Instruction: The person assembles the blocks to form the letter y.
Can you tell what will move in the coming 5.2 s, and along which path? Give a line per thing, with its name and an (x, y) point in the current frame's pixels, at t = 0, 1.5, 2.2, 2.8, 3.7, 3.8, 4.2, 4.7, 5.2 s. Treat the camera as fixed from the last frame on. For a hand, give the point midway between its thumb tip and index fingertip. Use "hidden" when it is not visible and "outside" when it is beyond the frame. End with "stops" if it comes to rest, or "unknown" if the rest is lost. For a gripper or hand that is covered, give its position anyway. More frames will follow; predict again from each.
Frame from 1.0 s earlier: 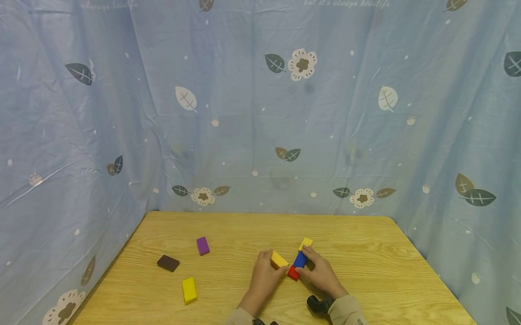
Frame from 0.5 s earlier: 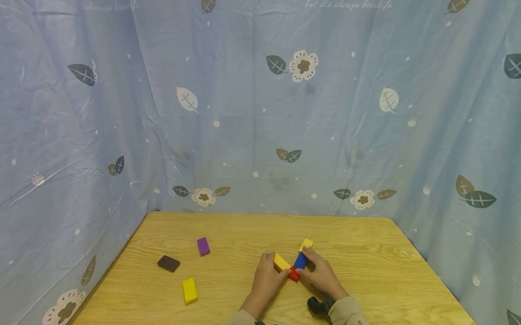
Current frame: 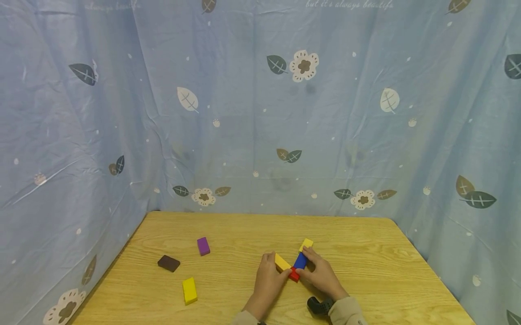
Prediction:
left hand: (285, 263) (283, 264) (283, 266) (283, 266) (283, 265) (283, 265) (282, 264) (277, 262) (263, 258)

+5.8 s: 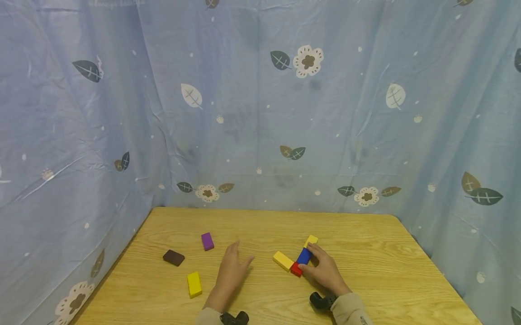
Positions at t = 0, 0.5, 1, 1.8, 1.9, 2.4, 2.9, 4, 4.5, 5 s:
left hand: (247, 250) (231, 244) (220, 242) (211, 240) (210, 240) (208, 239) stops

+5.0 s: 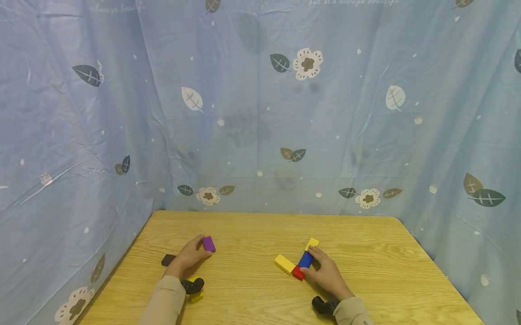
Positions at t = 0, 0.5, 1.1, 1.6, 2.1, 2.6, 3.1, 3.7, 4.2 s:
purple block: (208, 244) (208, 244) (207, 242) (207, 240) (206, 237) (207, 238) (218, 232) (229, 229) (235, 229)
left hand: (207, 245) (207, 245) (205, 242) (205, 239) (205, 238) (206, 237) (216, 233) (228, 228) (235, 229)

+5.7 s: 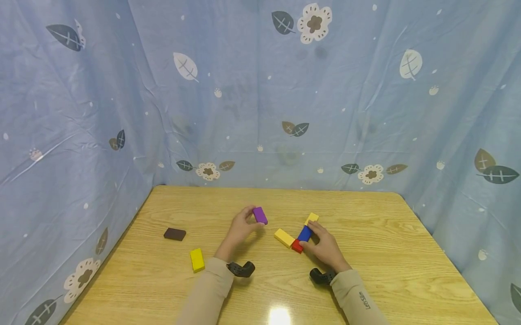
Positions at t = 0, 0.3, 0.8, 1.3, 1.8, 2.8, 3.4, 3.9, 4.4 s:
purple block: (260, 216) (264, 217) (266, 218) (269, 220) (270, 222) stops
left hand: (260, 215) (263, 216) (266, 217) (268, 219) (270, 222) stops

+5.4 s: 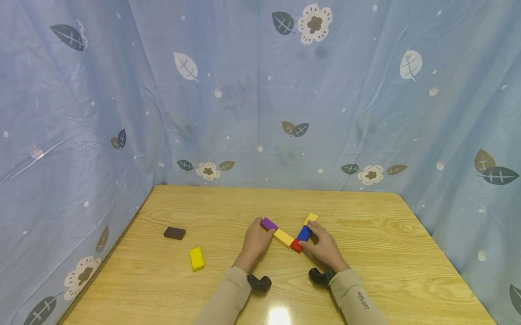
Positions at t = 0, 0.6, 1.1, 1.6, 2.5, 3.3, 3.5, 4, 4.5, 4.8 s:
left hand: (269, 225) (257, 223) (236, 230) (206, 243) (194, 257) stops

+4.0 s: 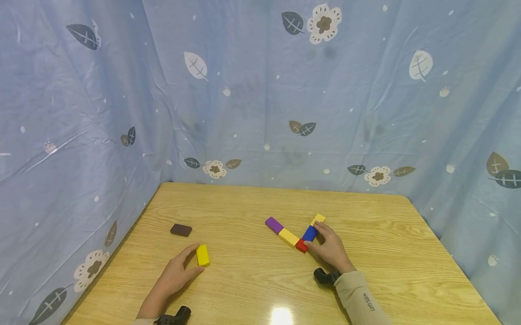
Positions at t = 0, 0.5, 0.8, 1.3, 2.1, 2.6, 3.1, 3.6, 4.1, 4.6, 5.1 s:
bright yellow block: (203, 255) (204, 256) (203, 256) (199, 251) (215, 251) (235, 244) (246, 239) (262, 239) (279, 245) (288, 249) (293, 257)
left hand: (202, 256) (202, 257) (202, 256) (198, 252) (212, 253) (233, 246) (244, 241) (262, 240) (279, 245) (288, 249) (294, 257)

